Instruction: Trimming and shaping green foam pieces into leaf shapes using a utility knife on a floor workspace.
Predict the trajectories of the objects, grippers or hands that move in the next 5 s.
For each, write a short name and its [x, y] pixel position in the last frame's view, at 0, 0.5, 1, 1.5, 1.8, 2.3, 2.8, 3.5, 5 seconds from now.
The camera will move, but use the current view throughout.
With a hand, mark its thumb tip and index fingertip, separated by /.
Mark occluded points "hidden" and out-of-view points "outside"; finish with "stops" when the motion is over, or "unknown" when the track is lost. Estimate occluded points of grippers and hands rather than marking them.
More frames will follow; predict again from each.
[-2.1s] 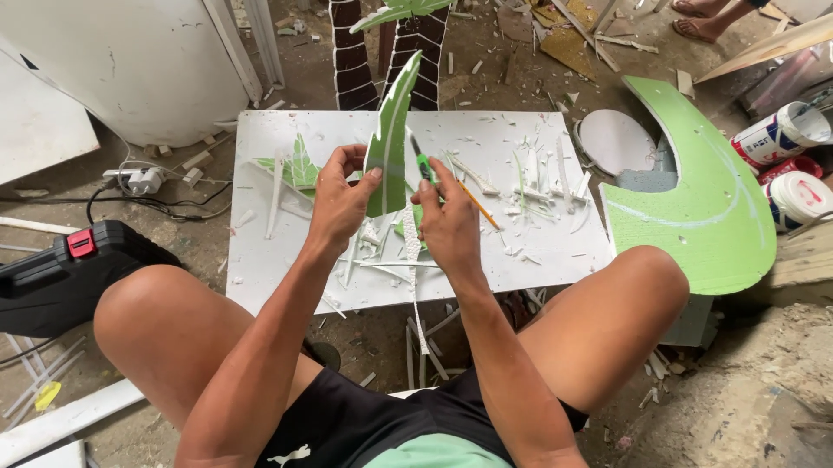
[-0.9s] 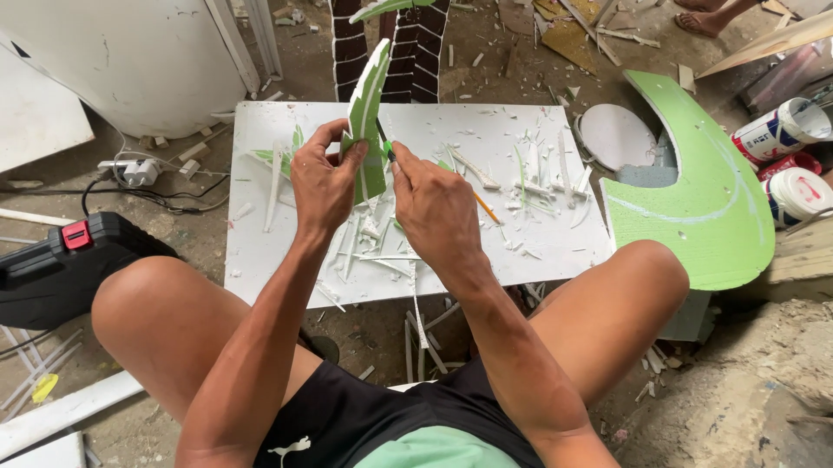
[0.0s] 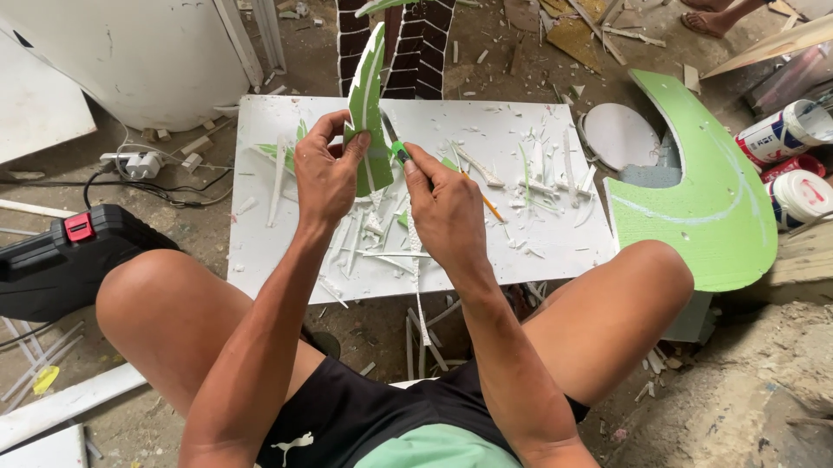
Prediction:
green foam leaf with white veins: [368, 113] [354, 111] [357, 108] [361, 111] [355, 110] [365, 113] [378, 118] [358, 90] [352, 94]
green-handled utility knife: [400, 152] [450, 131] [398, 166] [394, 175] [410, 163] [393, 165] [417, 167] [408, 168] [415, 163]
left hand: [366, 129]/[362, 115] [359, 132]/[352, 116] [364, 130]/[354, 116] [365, 131]/[356, 118] [365, 124]/[354, 113] [372, 131]/[363, 119] [385, 136]/[368, 113] [373, 139]/[361, 126] [368, 134]/[355, 123]
right hand: [412, 166]/[405, 148] [458, 148]/[456, 128] [404, 183]/[401, 159] [407, 192]/[397, 172] [418, 182]/[414, 157] [409, 178]/[398, 164] [403, 176]/[422, 159] [414, 181]/[412, 158] [430, 173]/[418, 162]

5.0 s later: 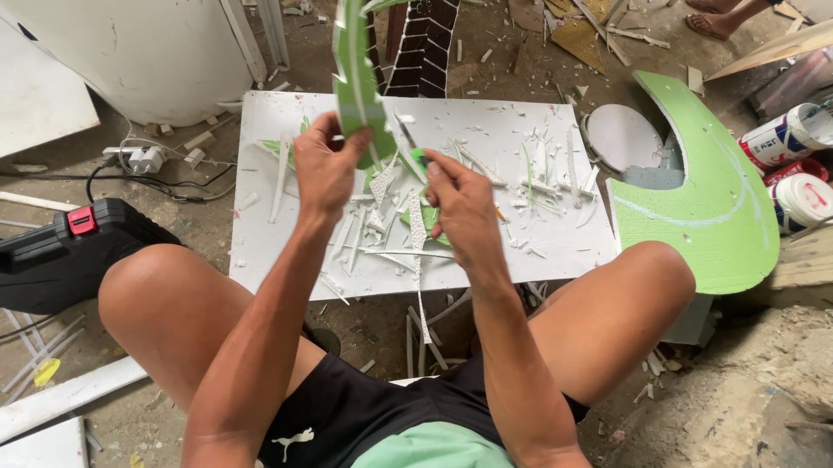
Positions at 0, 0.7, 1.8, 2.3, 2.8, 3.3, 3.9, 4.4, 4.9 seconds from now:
green foam leaf with white veins: [357, 85] [404, 84] [423, 111] [414, 106] [416, 107] [414, 98] [428, 121] [416, 119] [412, 122]
green-handled utility knife: [419, 156] [414, 138] [410, 140] [413, 131] [415, 135] [405, 143] [396, 144] [405, 139] [399, 153]
left hand: [372, 125]/[359, 114] [368, 139]/[363, 119] [375, 132]/[377, 121] [370, 133]/[370, 120] [370, 134]/[372, 120] [367, 136]/[364, 113] [378, 139]/[373, 127] [371, 135]/[370, 134] [375, 137]/[377, 135]
right hand: [434, 166]/[422, 154] [420, 158]/[419, 133] [417, 157]/[411, 138] [419, 153]/[419, 128] [418, 153]/[415, 131] [411, 161]/[409, 137] [403, 161]/[396, 142] [415, 163]/[411, 138] [409, 175]/[403, 152]

